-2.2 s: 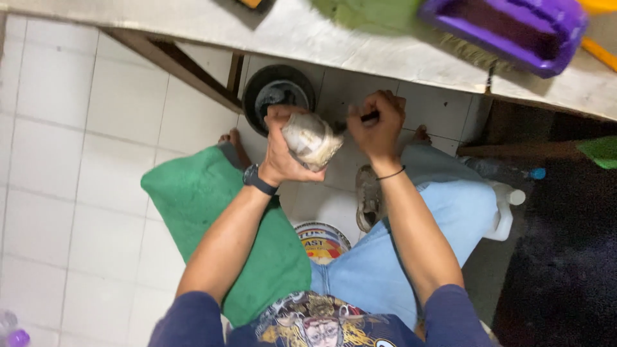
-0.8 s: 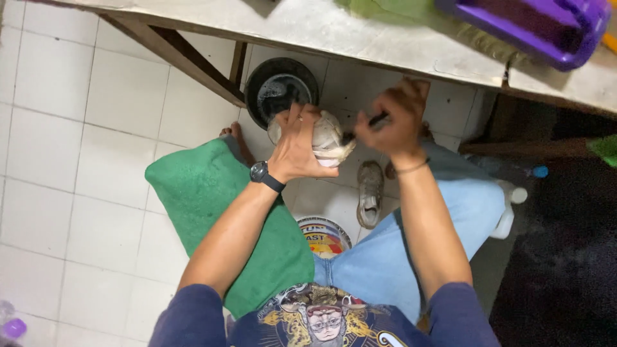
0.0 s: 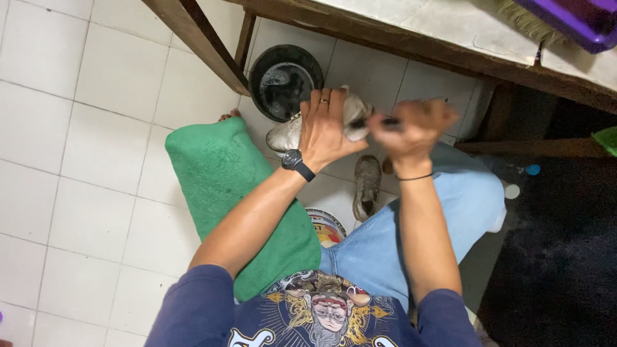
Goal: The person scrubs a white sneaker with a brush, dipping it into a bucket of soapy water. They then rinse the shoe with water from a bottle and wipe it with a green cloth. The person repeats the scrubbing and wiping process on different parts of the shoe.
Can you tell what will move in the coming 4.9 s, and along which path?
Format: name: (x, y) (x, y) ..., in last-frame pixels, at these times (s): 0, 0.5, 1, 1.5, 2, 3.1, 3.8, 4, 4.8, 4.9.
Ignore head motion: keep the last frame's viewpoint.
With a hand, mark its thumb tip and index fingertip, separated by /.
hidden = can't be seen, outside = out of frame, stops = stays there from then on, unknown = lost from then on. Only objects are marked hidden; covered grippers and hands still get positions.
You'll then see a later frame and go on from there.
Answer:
white sneaker: (318, 123) (321, 120) (335, 111) (343, 109) (344, 120) (337, 120) (334, 118) stops
small black brush: (378, 122) (389, 112) (388, 114) (389, 119) (393, 111) (376, 118) (381, 114) (376, 120) (381, 118) (386, 112)
left hand: (364, 136)/(344, 95) (364, 126)/(338, 87) (370, 130)/(337, 88) (370, 134)/(337, 82) (364, 131)/(336, 87) (353, 126)/(326, 89) (350, 131)/(320, 89) (351, 135)/(321, 92) (348, 145)/(317, 91) (349, 144)/(319, 92)
right hand: (391, 108)/(404, 120) (393, 104)/(404, 116) (389, 102)/(399, 116) (390, 106)/(402, 116) (396, 96)/(404, 113) (386, 97)/(390, 110) (385, 95)/(393, 109) (385, 99)/(393, 111) (382, 100)/(395, 118) (385, 100)/(396, 115)

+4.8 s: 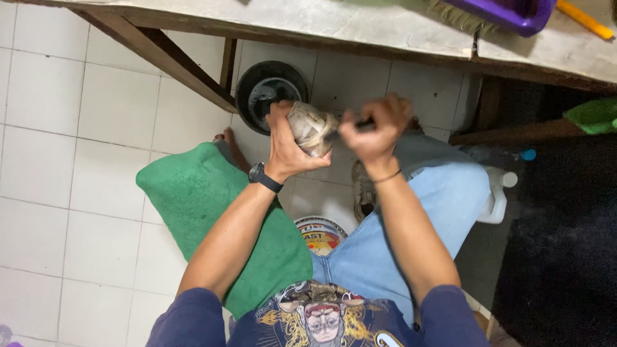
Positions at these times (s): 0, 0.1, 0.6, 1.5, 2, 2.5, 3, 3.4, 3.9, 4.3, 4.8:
white sneaker: (310, 129) (310, 129) (310, 141) (318, 151) (318, 157) (319, 160) (315, 151) (313, 144) (305, 139) (299, 134) (299, 136)
small black brush: (355, 126) (360, 120) (359, 123) (363, 124) (355, 135) (351, 147) (347, 151) (356, 140) (354, 133) (363, 122) (366, 123)
left hand: (330, 155)/(292, 107) (330, 154)/(294, 108) (324, 173)/(292, 130) (331, 185)/(305, 134) (332, 191)/(314, 142) (332, 191)/(315, 138) (331, 184)/(312, 135) (336, 176)/(318, 127) (346, 160)/(317, 121) (339, 142)/(313, 107) (337, 144)/(316, 105)
right hand: (354, 109)/(368, 125) (357, 108)/(370, 121) (349, 112)/(364, 123) (349, 115)/(365, 124) (337, 125)/(356, 128) (342, 126)/(361, 129) (345, 126)/(366, 134) (349, 122)/(367, 131) (350, 121)/(365, 131) (362, 113)/(376, 124) (362, 114)/(376, 119)

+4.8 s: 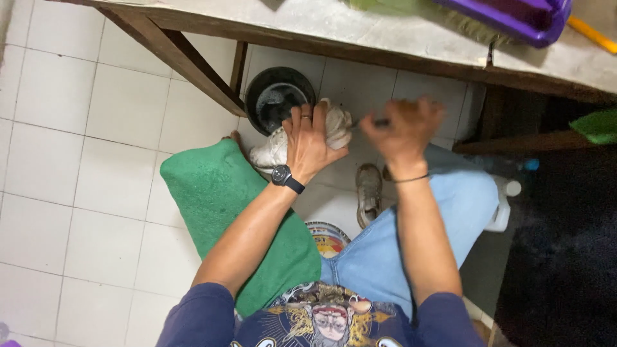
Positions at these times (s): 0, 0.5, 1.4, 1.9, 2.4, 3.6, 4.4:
white sneaker: (307, 135) (312, 131) (322, 128) (316, 128) (303, 132) (310, 145) (319, 149)
small black brush: (374, 122) (372, 123) (372, 130) (374, 118) outside hidden hidden
small green cloth: (597, 126) (597, 126) (597, 126) (597, 126) (597, 126) (337, 127) (339, 134)
left hand: (344, 144)/(325, 105) (350, 141)/(322, 104) (341, 146)/(312, 101) (332, 146)/(304, 104) (320, 148)/(292, 114) (337, 150)/(316, 133) (339, 154)/(320, 144)
right hand: (370, 115)/(383, 120) (369, 112)/(383, 121) (371, 112)/(384, 125) (370, 102)/(384, 117) outside (342, 125)/(356, 93) (349, 134)/(350, 123)

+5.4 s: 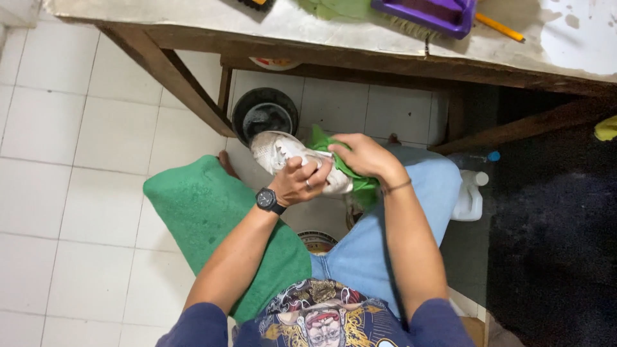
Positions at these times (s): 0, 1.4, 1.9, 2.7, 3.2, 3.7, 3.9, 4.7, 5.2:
white sneaker: (299, 162) (294, 132) (304, 148) (302, 143) (304, 139) (323, 138) (322, 138) (300, 145) (282, 148)
small black brush: outside outside outside outside outside outside outside outside (340, 122)
small green cloth: (345, 166) (331, 179) (332, 128) (329, 149) outside (520, 113) stops
left hand: (331, 180)/(322, 176) (319, 150)/(284, 127) (326, 159)/(301, 135) (316, 156)/(304, 121) (323, 162)/(304, 114) (338, 161)/(329, 111) (337, 162)/(329, 109) (313, 166)/(306, 117) (303, 169)/(295, 124)
right hand: (334, 145)/(324, 141) (344, 160)/(341, 157) (347, 129)/(336, 132) (319, 164)/(335, 155) (599, 68)/outside outside outside outside (336, 115)/(353, 122)

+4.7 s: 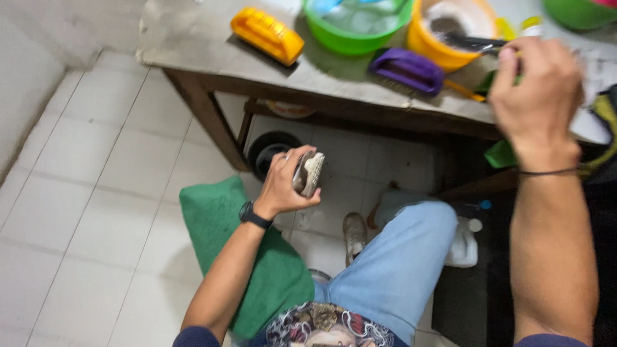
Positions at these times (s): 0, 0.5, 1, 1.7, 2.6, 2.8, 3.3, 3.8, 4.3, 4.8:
white sneaker: (308, 173) (291, 180) (297, 182) (294, 188) (291, 179) (292, 176) (289, 173) (289, 171) (294, 170) (298, 172)
small black brush: (487, 45) (346, 162) (340, 154) (332, 178) (333, 171) (346, 158) (342, 160) (341, 162) (339, 165) (338, 166)
left hand: (317, 193)/(314, 151) (307, 199)/(303, 160) (314, 201)/(312, 166) (313, 206)/(311, 174) (316, 190)/(308, 160) (315, 187)/(307, 158) (317, 178)/(304, 154) (319, 173)/(304, 151) (321, 178)/(307, 152) (326, 185)/(313, 157)
right hand: (510, 51)/(512, 47) (339, 154)/(353, 160) (340, 148)/(352, 157) (332, 160)/(346, 168) (330, 156)/(344, 165) (340, 150)/(352, 158) (336, 149)/(348, 159) stops

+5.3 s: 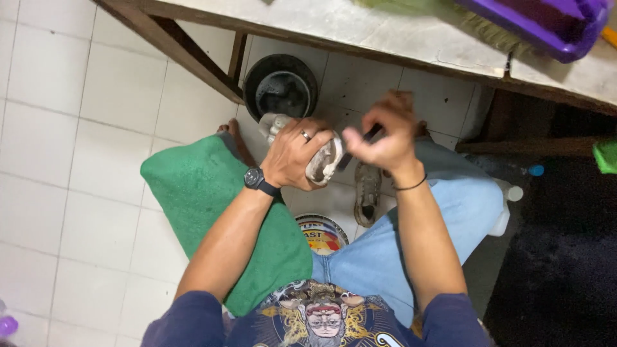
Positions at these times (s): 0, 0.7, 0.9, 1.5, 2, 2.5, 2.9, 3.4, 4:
white sneaker: (310, 150) (311, 153) (311, 150) (309, 150) (311, 148) (316, 148) (321, 148) (318, 155) (345, 172)
small black brush: (362, 144) (370, 135) (372, 123) (349, 147) (344, 145) (352, 138) (367, 118) (419, 152) outside
left hand: (334, 176)/(336, 135) (330, 177)/(333, 131) (330, 174)/(330, 129) (334, 169)/(324, 128) (331, 168)/(323, 129) (332, 169)/(326, 128) (328, 169)/(331, 124) (324, 173)/(324, 123) (353, 197)/(353, 146)
right hand: (347, 122)/(372, 129) (351, 121)/(375, 131) (363, 111)/(385, 124) (347, 118)/(370, 134) (342, 119)/(366, 133) (347, 114)/(366, 129) (361, 103)/(373, 120) (438, 163)/(448, 156) outside

